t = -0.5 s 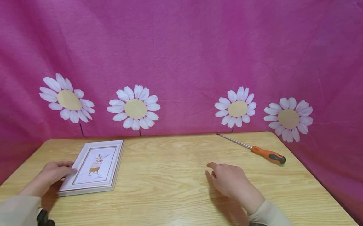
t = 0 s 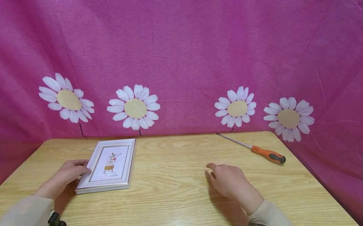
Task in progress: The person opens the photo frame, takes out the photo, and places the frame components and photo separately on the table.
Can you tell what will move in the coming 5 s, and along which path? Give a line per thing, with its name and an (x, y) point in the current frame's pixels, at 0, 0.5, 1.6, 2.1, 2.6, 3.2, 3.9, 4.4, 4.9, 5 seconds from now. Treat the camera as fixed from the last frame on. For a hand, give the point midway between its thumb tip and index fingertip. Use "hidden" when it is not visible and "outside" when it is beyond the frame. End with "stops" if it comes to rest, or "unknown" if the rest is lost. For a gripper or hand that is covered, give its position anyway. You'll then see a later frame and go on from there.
white photo frame: hidden (129, 163) (158, 159) (166, 158) (168, 158) (168, 158) (167, 155) (168, 152) (169, 150) (170, 149)

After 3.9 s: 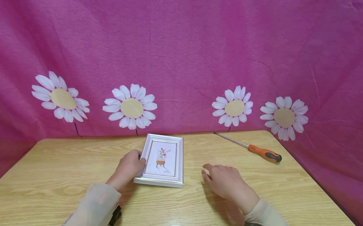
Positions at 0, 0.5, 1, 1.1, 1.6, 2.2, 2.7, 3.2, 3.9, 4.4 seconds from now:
white photo frame: (162, 159) (162, 156) (163, 154) (164, 153) (166, 150) (166, 147) (166, 145) (166, 145) (168, 145) (171, 146)
left hand: (147, 157) (147, 147) (150, 142) (151, 141) (157, 132) (163, 127) (166, 127) (169, 129) (172, 131) (176, 134)

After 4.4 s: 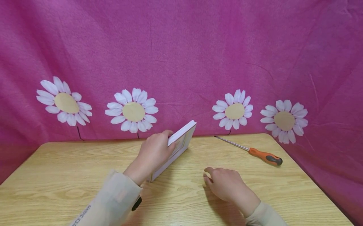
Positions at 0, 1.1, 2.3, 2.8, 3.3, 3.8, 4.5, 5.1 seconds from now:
white photo frame: (172, 149) (182, 153) (174, 162) (173, 165) (174, 168) stops
left hand: (177, 137) (187, 151) (179, 171) (173, 175) (171, 179) (171, 179) (172, 180) (176, 174)
right hand: (206, 172) (208, 171) (213, 169) (213, 169) (213, 170) (212, 170) stops

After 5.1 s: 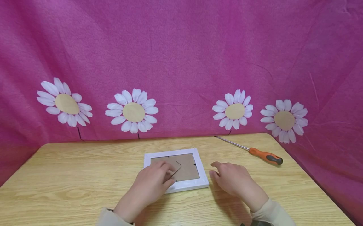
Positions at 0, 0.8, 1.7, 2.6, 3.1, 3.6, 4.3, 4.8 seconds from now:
left hand: (177, 174) (163, 172) (161, 176) (160, 174) (159, 174) (158, 174) stops
right hand: (212, 167) (216, 161) (232, 158) (255, 150) (256, 156) (254, 156) stops

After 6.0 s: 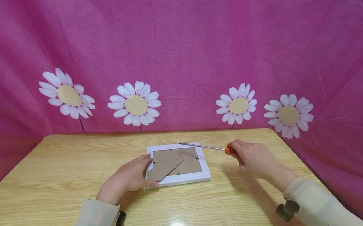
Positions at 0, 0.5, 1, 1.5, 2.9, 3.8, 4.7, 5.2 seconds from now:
orange-handled screwdriver: (229, 150) (215, 155) (205, 155) (202, 154) (198, 148) (194, 144) (198, 147) (186, 140)
right hand: (230, 151) (218, 154) (210, 154) (207, 153) (204, 148) (198, 144) (201, 148) (194, 140)

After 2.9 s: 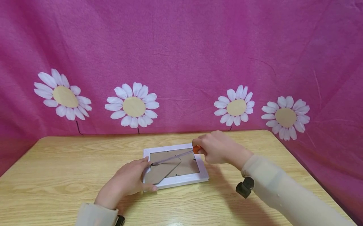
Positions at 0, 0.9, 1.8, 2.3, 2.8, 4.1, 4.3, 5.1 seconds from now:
orange-handled screwdriver: (196, 150) (193, 146) (196, 149) (185, 142) (172, 141) (162, 142) (168, 143) (197, 147)
right hand: (202, 149) (197, 145) (199, 149) (192, 141) (178, 141) (162, 143) (171, 142) (201, 147)

